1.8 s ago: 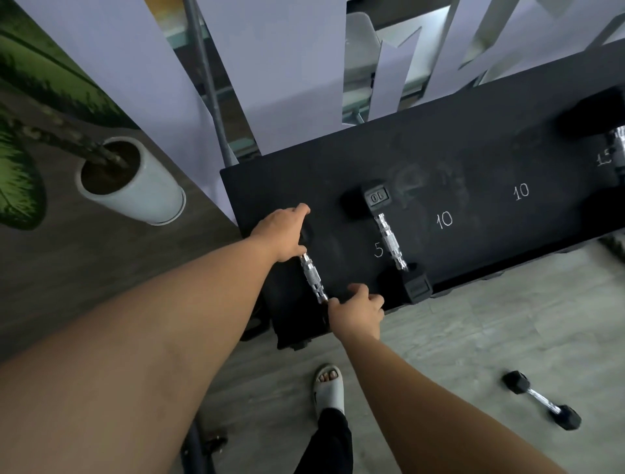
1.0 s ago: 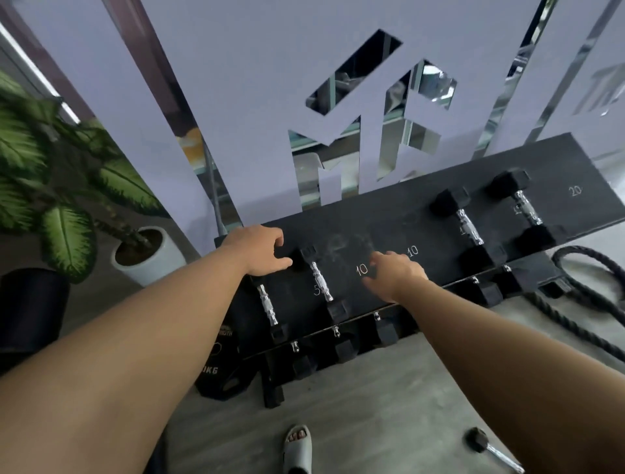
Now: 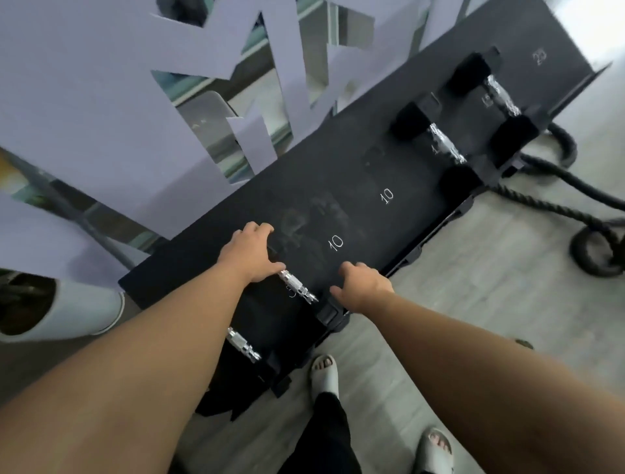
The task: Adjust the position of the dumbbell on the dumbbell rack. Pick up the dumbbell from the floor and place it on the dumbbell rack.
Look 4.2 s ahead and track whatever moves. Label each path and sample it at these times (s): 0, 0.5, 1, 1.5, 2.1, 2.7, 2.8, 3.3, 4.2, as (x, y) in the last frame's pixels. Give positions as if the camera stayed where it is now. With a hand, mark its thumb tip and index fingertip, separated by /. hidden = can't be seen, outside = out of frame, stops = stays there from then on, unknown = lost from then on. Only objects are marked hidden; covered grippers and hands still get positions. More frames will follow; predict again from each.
medium black hex dumbbell: (297, 286) (293, 281) (327, 241) (393, 185) (397, 191) (393, 194) stops
left hand: (284, 264)/(269, 229) (274, 271)/(264, 234) (309, 232)/(299, 197) (380, 169)/(371, 140) (382, 175)/(374, 147) (365, 168)/(348, 161) (375, 158)/(354, 155) (503, 114)/(472, 97) outside
right hand: (332, 288)/(343, 275) (312, 296)/(335, 293) (346, 257)/(366, 258) (411, 202)/(428, 206) (416, 210)/(432, 211) (428, 177)/(444, 170) (443, 161)/(458, 153) outside outside

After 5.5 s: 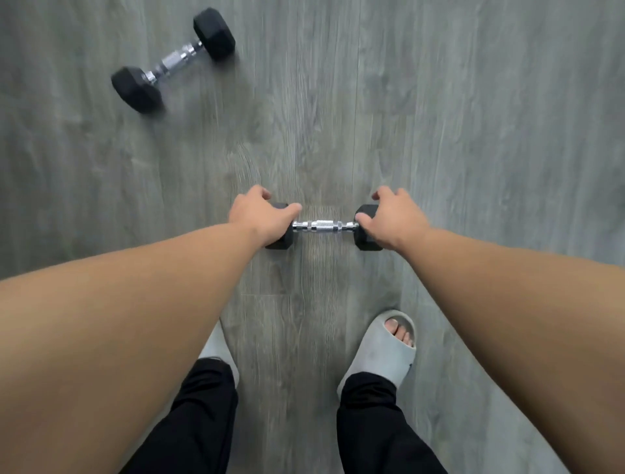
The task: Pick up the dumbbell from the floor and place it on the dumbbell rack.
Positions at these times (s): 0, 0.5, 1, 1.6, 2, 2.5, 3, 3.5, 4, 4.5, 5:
medium black hex dumbbell: (325, 226) (323, 230) (203, 194) hidden hidden hidden hidden hidden hidden hidden hidden
left hand: (301, 205)/(269, 197) (296, 228)/(275, 198) outside unknown
right hand: (359, 211)/(377, 195) (354, 219)/(364, 211) (218, 160)/(251, 150) unknown

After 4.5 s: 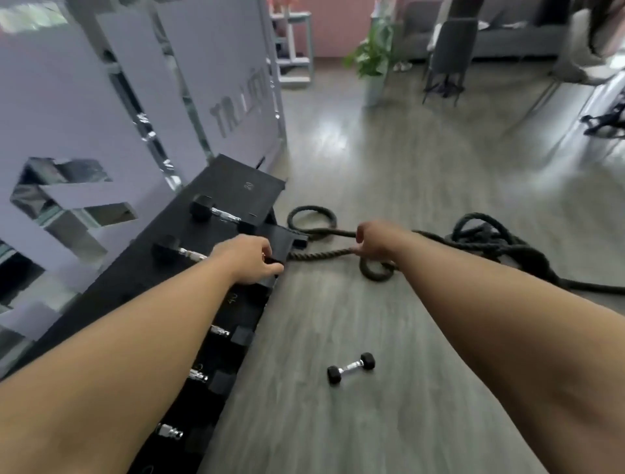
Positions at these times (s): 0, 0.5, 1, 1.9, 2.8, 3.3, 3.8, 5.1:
small black hex dumbbell: (351, 368) (351, 368) (351, 368) (349, 364) (305, 250) (254, 253) (140, 330) (61, 435)
left hand: (287, 267)/(272, 259) (344, 285)/(329, 279) (341, 293)/(327, 293) (340, 367)/(331, 367) (291, 253)/(282, 245) (234, 253)/(227, 237) (116, 327)/(111, 304) (54, 425)/(53, 404)
right hand: (352, 250)/(359, 242) (380, 289)/(392, 283) (367, 296)/(377, 294) (357, 356)/(363, 353) (323, 252)/(331, 250) (270, 264)/(287, 263) (171, 337)/(197, 328) (112, 421)/(124, 409)

